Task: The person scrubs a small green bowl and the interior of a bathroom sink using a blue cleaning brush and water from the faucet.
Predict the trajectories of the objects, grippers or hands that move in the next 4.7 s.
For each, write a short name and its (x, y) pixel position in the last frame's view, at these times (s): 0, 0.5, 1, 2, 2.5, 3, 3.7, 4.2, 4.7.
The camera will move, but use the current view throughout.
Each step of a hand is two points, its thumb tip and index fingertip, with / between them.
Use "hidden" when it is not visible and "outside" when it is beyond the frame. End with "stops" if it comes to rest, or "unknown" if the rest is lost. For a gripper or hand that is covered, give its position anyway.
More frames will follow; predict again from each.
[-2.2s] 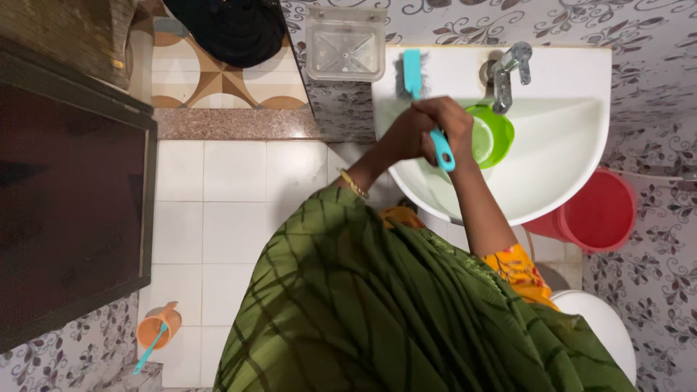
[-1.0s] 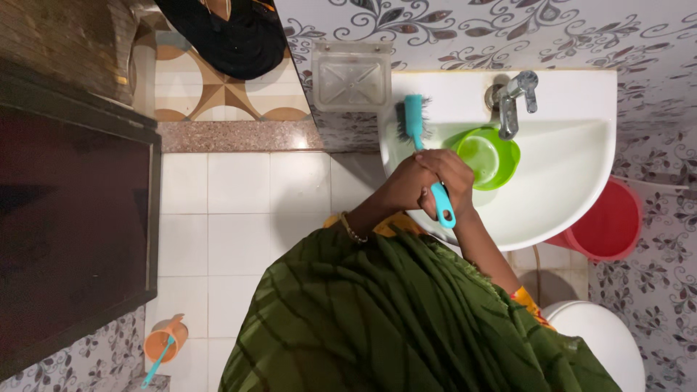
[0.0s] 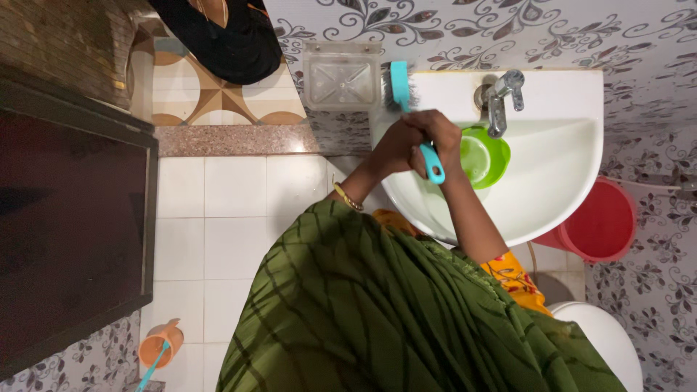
turquoise cleaning brush with dark bristles: (413, 123) (414, 129) (416, 159) (410, 123) (410, 123) (415, 162) (412, 149) (411, 162) (411, 139)
left hand: (431, 161)/(426, 149) (431, 168)/(428, 157) (434, 193)/(432, 180) (428, 159)/(426, 150) (427, 158)/(427, 149) (434, 197)/(431, 183) (432, 178)/(435, 165) (428, 195)/(428, 183) (429, 174)/(428, 162)
right hand: (412, 147)/(409, 119) (410, 151)/(408, 125) (409, 184)/(409, 159) (408, 148)/(405, 121) (404, 145)/(404, 120) (407, 186)/(408, 162) (403, 174)/(405, 148) (405, 185)/(405, 162) (407, 163)/(404, 137)

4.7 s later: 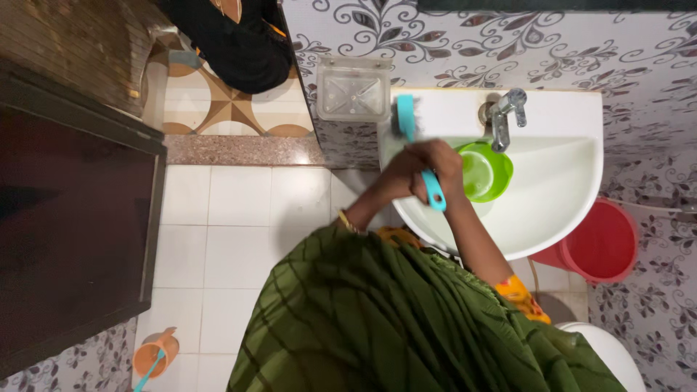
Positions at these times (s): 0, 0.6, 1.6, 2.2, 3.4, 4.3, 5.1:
turquoise cleaning brush with dark bristles: (417, 152) (416, 143) (417, 155) (418, 164) (414, 178) (413, 155) (412, 133)
left hand: (433, 187)/(433, 176) (432, 178)/(432, 168) (432, 186)/(434, 175) (435, 195)/(432, 184) (428, 207)/(431, 194) (428, 186)/(431, 176) (423, 169)/(425, 156)
right hand: (414, 174)/(411, 150) (412, 164)/(410, 142) (411, 179)/(410, 153) (414, 185)/(412, 159) (407, 199)/(408, 175) (407, 179)/(406, 153) (407, 154)/(404, 129)

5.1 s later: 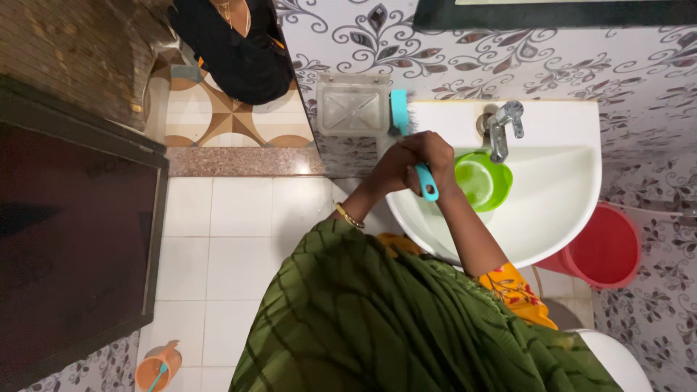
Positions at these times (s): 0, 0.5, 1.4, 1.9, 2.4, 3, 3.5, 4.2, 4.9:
turquoise cleaning brush with dark bristles: (412, 146) (414, 170) (412, 148) (412, 158) (414, 191) (411, 191) (411, 151) stops
left hand: (424, 180)/(426, 168) (431, 200)/(436, 185) (427, 181)/(426, 172) (431, 188)/(433, 176) (430, 228)/(430, 212) (428, 221)/(433, 206) (426, 188)/(423, 178) (428, 189)/(429, 179) (431, 188)/(434, 174)
right hand: (408, 167)/(404, 144) (407, 192)/(409, 170) (409, 174)/(405, 149) (408, 181)/(405, 157) (407, 212)/(408, 189) (405, 214)/(406, 191) (409, 175)/(405, 148) (410, 179)/(409, 154) (410, 178)/(408, 153)

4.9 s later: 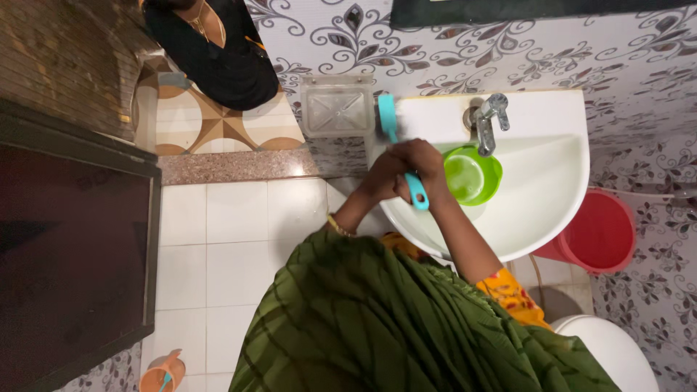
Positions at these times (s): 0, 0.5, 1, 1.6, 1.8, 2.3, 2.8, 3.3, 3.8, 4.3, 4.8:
turquoise cleaning brush with dark bristles: (400, 151) (399, 150) (402, 183) (404, 189) (403, 167) (404, 191) (400, 164) (398, 142) (402, 177) (403, 186) (400, 156)
left hand: (419, 187)/(422, 172) (421, 180)/(421, 169) (421, 213)/(423, 199) (423, 226)/(425, 206) (424, 192)/(428, 179) (426, 224)/(426, 207) (424, 190)/(422, 177) (418, 178)/(416, 166) (423, 206)/(424, 190) (421, 213)/(422, 200) (420, 188)/(420, 175)
right hand: (397, 178)/(394, 154) (396, 173)/(393, 149) (398, 208)/(396, 184) (397, 208)/(396, 187) (397, 188)/(395, 165) (397, 211)/(397, 188) (395, 187)/(392, 165) (395, 167)/(391, 144) (397, 201)/(394, 177) (398, 209)/(396, 185) (396, 181)/(392, 157)

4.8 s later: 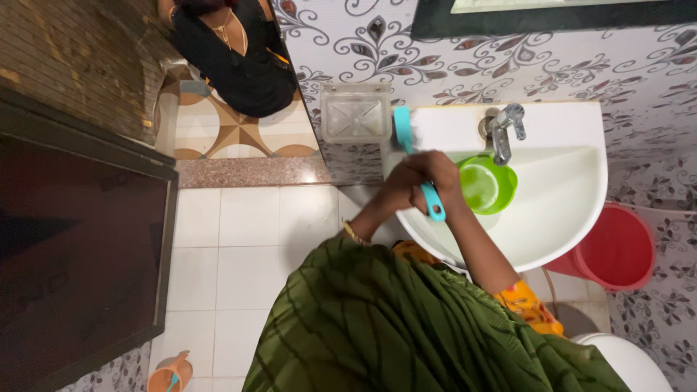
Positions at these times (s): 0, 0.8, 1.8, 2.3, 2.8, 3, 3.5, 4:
turquoise cleaning brush with dark bristles: (416, 163) (421, 184) (418, 158) (423, 195) (423, 181) (424, 183) (420, 186) (416, 156)
left hand: (435, 195)/(435, 183) (435, 216)/(436, 203) (438, 194)/(436, 181) (442, 223)/(439, 212) (442, 210)/(441, 198) (443, 212)/(442, 202) (439, 215)/(441, 203) (439, 188)/(439, 175)
right hand: (413, 188)/(409, 164) (415, 206)/(414, 183) (415, 180)/(413, 157) (418, 214)/(418, 193) (418, 202)/(417, 179) (418, 203)/(417, 178) (415, 206)/(414, 181) (416, 177)/(413, 151)

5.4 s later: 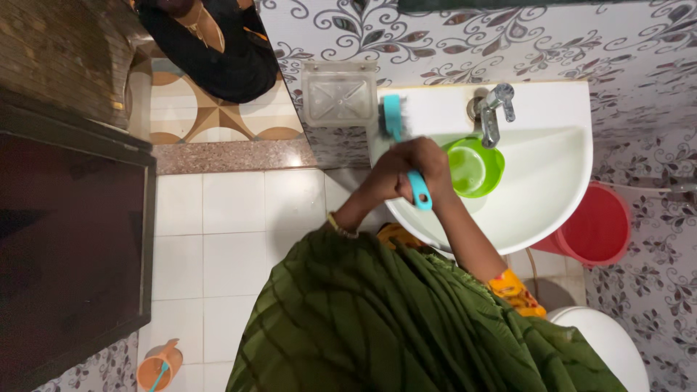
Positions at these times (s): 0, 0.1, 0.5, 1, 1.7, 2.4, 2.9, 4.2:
turquoise cleaning brush with dark bristles: (404, 152) (406, 173) (404, 132) (413, 169) (417, 169) (417, 174) (412, 179) (402, 163)
left hand: (424, 180)/(426, 167) (422, 209)/(423, 192) (423, 168)/(425, 154) (429, 204)/(431, 183) (430, 194)/(431, 176) (434, 201)/(436, 183) (434, 209)/(435, 193) (420, 194)/(416, 187)
right hand: (399, 178)/(398, 153) (401, 195)/(399, 171) (402, 154)/(399, 132) (411, 189)/(408, 167) (418, 195)/(415, 168) (417, 196)/(413, 173) (410, 204)/(406, 180) (396, 187)/(395, 163)

